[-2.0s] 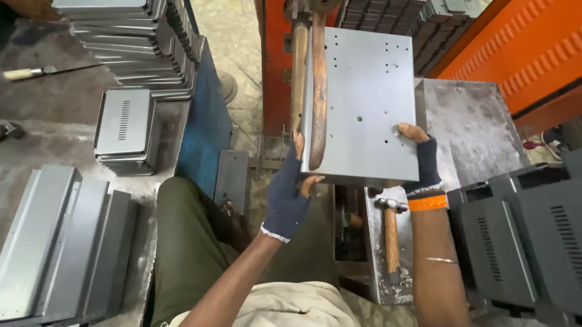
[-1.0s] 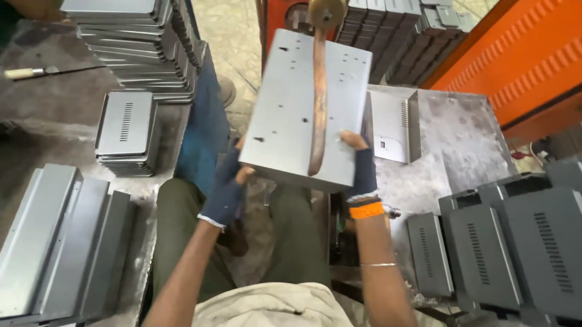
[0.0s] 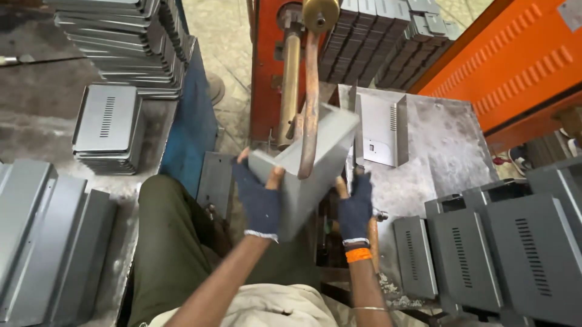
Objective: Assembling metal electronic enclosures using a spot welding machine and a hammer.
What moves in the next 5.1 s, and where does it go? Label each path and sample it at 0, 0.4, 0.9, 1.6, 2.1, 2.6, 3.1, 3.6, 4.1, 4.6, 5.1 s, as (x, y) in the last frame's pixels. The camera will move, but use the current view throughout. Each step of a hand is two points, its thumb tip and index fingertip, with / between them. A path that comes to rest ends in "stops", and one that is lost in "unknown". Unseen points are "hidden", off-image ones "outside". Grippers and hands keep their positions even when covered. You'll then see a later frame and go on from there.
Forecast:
grey metal enclosure with vented ends: (307, 168) (315, 173) (344, 161) (347, 164) (352, 157) (351, 163) (281, 208) (332, 208) (330, 200) (331, 193) (339, 205)
ball-peen hammer with wooden handle: (376, 238) (376, 238) (376, 238) (376, 238) (376, 238) (376, 238) (364, 274) (354, 307) outside (314, 300) (364, 258)
left hand: (278, 166)/(241, 152) (291, 158)/(278, 132) (291, 171)/(288, 130) (289, 179)/(287, 142) (294, 170)/(289, 132) (259, 133)/(293, 135) (208, 179)/(243, 174) (275, 195)/(279, 212) (274, 194)/(276, 211) (276, 199)/(284, 213) (282, 199)/(283, 224)
right hand: (340, 179)/(359, 169) (318, 138)/(325, 147) (325, 130)/(334, 150) (325, 137)/(338, 157) (333, 144)/(342, 149) (327, 137)/(338, 150) (343, 183)/(337, 206) (363, 231)/(378, 230) (321, 293)/(339, 279) (291, 265)/(301, 261) (354, 244)/(358, 245)

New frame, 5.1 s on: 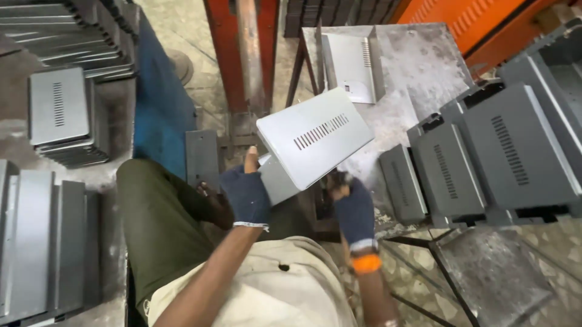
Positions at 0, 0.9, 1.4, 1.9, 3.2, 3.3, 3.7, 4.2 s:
grey metal enclosure with vented ends: (309, 145) (176, 80) (178, 74) (187, 89) (199, 75) (190, 82) (261, 193) outside
ball-peen hammer with wooden handle: (340, 189) (361, 173) stops
left hand: (251, 150)/(258, 176) (222, 67)/(205, 76) (223, 65)/(212, 73) (228, 77)/(217, 81) (232, 65)/(223, 68) (232, 71)/(221, 77) (306, 155)/(292, 173) (449, 244)/(475, 214)
right hand: (333, 181)/(338, 182) (258, 122)/(268, 80) (253, 117)/(265, 86) (264, 119)/(271, 93) (303, 84)/(278, 82) (301, 84)/(275, 79) (347, 115)/(338, 142) outside

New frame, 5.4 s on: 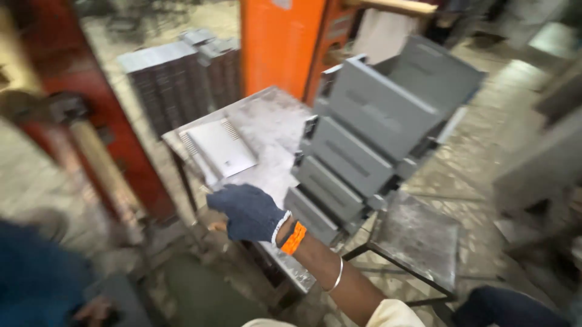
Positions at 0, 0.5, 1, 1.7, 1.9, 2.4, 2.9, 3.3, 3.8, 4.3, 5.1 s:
grey bent metal chassis with holes: hidden hidden outside outside outside outside outside outside (38, 221) (155, 208) (152, 226)
small vented metal end panel: outside outside outside outside outside outside outside outside outside (119, 317) (128, 286)
right hand: (214, 228)/(212, 204) outside outside outside outside/(7, 275) (26, 305)/(52, 257) (24, 301)/(56, 250) outside (211, 181)/(198, 157) (219, 203)/(207, 191) (184, 258)/(187, 238)

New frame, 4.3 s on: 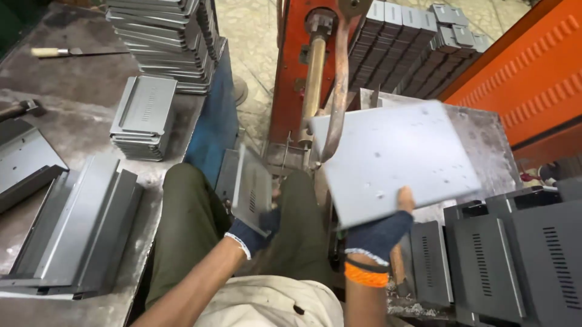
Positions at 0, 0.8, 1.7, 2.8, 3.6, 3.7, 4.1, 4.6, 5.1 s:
grey bent metal chassis with holes: (396, 162) (359, 167) (365, 125) (366, 124) (367, 140) (357, 144) (361, 141) (366, 132) (371, 129)
small vented metal end panel: (253, 191) (280, 180) (289, 136) (298, 133) (301, 180) (305, 192) (332, 202) (340, 199) (340, 197)
left hand: (257, 192)/(275, 192) (268, 164)/(292, 179) (307, 183)/(285, 129) (315, 185)/(288, 119) (282, 142)/(273, 118) (275, 139)/(286, 122) (290, 157)/(306, 140) (296, 154)/(308, 147) (293, 153)/(306, 151)
right hand: (408, 191)/(395, 170) (339, 202)/(347, 189) (350, 149)/(357, 143) (354, 156)/(355, 150) (367, 181)/(370, 168) (373, 181)/(369, 167) (392, 167)/(381, 159) (394, 164)/(385, 160) (396, 165)/(388, 156)

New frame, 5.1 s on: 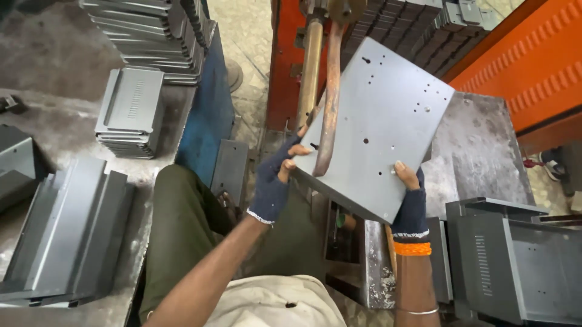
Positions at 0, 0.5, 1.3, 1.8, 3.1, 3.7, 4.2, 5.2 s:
grey bent metal chassis with holes: (375, 129) (369, 120) (358, 115) (326, 107) (349, 169) (363, 168) (377, 161) (378, 159)
small vented metal end panel: (341, 200) (354, 193) (337, 188) (304, 179) (309, 198) (297, 169) (304, 166) (304, 163)
left hand: (291, 158)/(305, 153) (322, 180)/(315, 141) (298, 177)/(291, 137) (263, 167)/(260, 137) (305, 173)/(284, 154) (309, 170)/(302, 131) (313, 184)/(311, 140) (314, 172)/(308, 135)
right hand: (400, 167)/(391, 156) (409, 145)/(397, 142) (394, 148)/(380, 140) (363, 140)/(352, 136) (375, 195)/(380, 187) (343, 135)/(351, 151) (348, 135)/(357, 153) (348, 133)/(359, 148)

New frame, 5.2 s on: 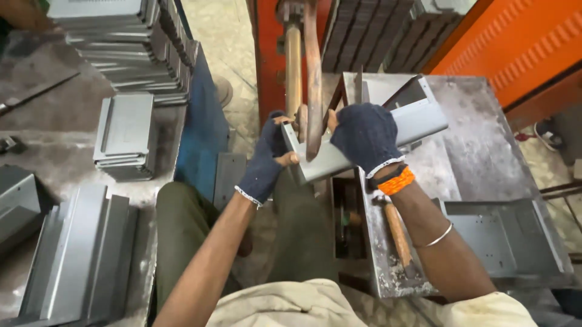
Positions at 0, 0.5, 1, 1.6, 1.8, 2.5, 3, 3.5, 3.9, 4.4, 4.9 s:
ball-peen hammer with wooden handle: (397, 230) (397, 230) (400, 244) (402, 256) (403, 260) (329, 281) (397, 224) (401, 229) stops
grey bent metal chassis with holes: (364, 134) (366, 145) (331, 208) (330, 238) (328, 234) (347, 218) (298, 216) (240, 142) (236, 120) (241, 119) (251, 113)
small vented metal end panel: (291, 150) (298, 167) (277, 208) (353, 194) (354, 190) (354, 173) (348, 194) (320, 171) (319, 153) (319, 150) (323, 148)
left hand: (302, 157)/(292, 121) (266, 136)/(299, 127) (221, 182)/(260, 172) (289, 187)/(293, 203) (289, 187)/(294, 199) (295, 189)/(297, 211) (282, 183)/(280, 207) (281, 127)/(263, 139) (281, 107)/(265, 115) (283, 109)/(269, 117) (290, 103)/(276, 105)
right hand: (330, 114)/(344, 127) (331, 121)/(344, 132) (343, 178)/(345, 190) (391, 222)/(402, 223) (403, 235)/(397, 240) (319, 273)/(338, 250) (394, 228)/(404, 210) (315, 185)/(330, 139) (305, 168)/(321, 130) (306, 165)/(319, 133) (329, 143)/(329, 126)

